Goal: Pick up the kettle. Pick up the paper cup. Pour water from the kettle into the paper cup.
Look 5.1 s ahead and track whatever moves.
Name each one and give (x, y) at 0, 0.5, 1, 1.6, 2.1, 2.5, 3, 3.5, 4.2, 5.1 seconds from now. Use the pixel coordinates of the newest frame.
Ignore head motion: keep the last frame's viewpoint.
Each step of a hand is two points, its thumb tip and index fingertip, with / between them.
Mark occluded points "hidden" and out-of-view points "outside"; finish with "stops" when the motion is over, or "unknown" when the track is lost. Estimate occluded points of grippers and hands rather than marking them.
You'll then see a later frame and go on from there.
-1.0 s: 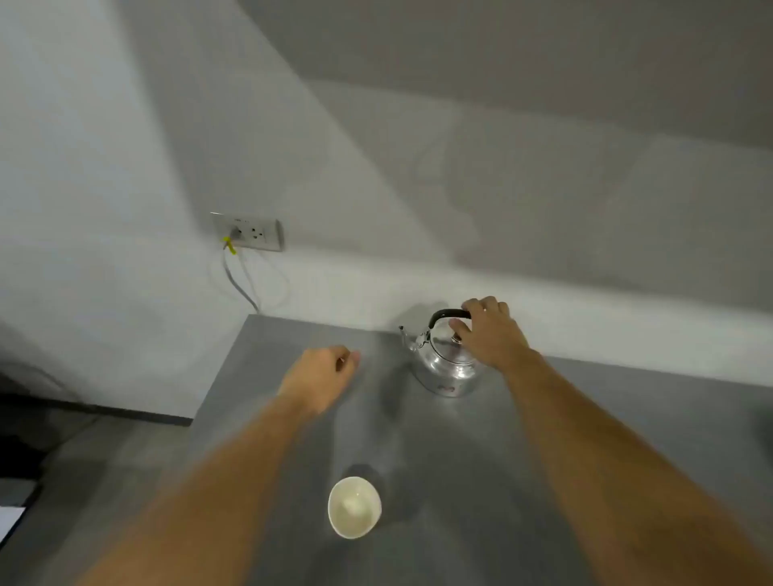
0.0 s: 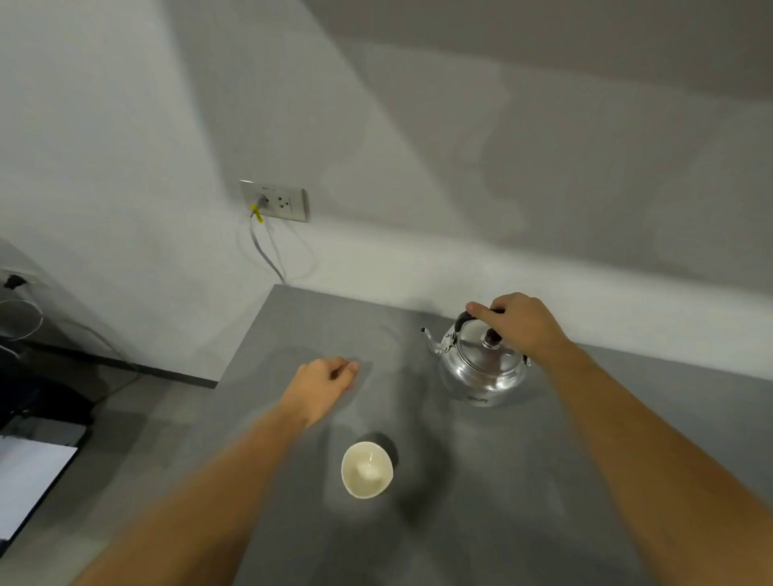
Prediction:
silver metal kettle with black handle: (482, 361) (491, 465) (471, 501) (469, 492) (478, 483) (476, 478) (477, 476) (479, 471) (481, 469) (480, 476)
left hand: (353, 364)/(351, 386) (322, 472)/(331, 450) (371, 518)/(363, 444) (380, 501)/(371, 449) (378, 504)/(372, 452) stops
right hand: (470, 304)/(498, 333) (452, 394)/(500, 423) (412, 438)/(474, 456) (385, 436)/(433, 446) (382, 436)/(418, 443) (379, 435)/(414, 441) (382, 435)/(412, 443) (379, 435)/(411, 438) (382, 433)/(412, 438) (389, 430)/(425, 437)

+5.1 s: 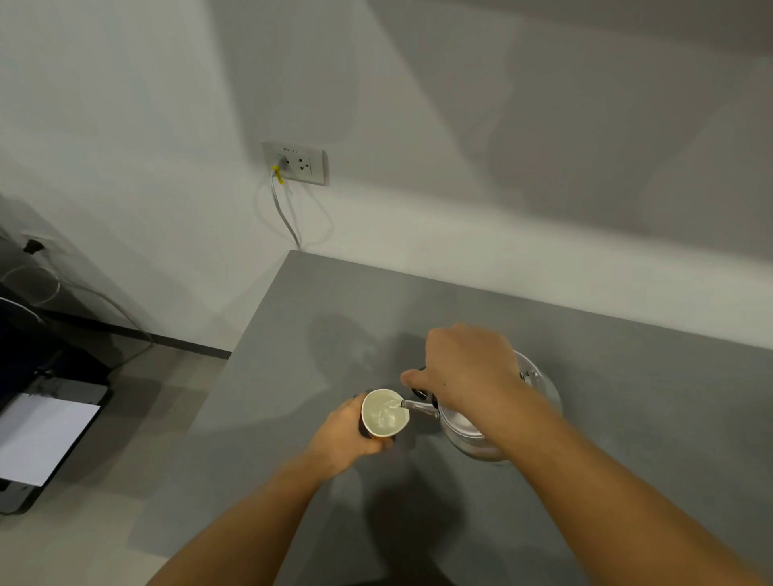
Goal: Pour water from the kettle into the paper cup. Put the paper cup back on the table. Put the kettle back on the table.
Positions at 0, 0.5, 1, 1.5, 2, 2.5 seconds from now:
silver metal kettle with black handle: (495, 408) (486, 423) (500, 425) (491, 338) (486, 298) (482, 296)
left hand: (392, 447)/(387, 401) (393, 450)/(391, 402) (365, 425)/(373, 399) (363, 356)/(361, 359) (377, 323)/(377, 323) (381, 316)/(379, 317)
right hand: (411, 368)/(446, 371) (433, 379)/(480, 394) (469, 369)/(530, 387) (510, 273)/(519, 314) (497, 247)/(508, 267) (487, 241)/(495, 267)

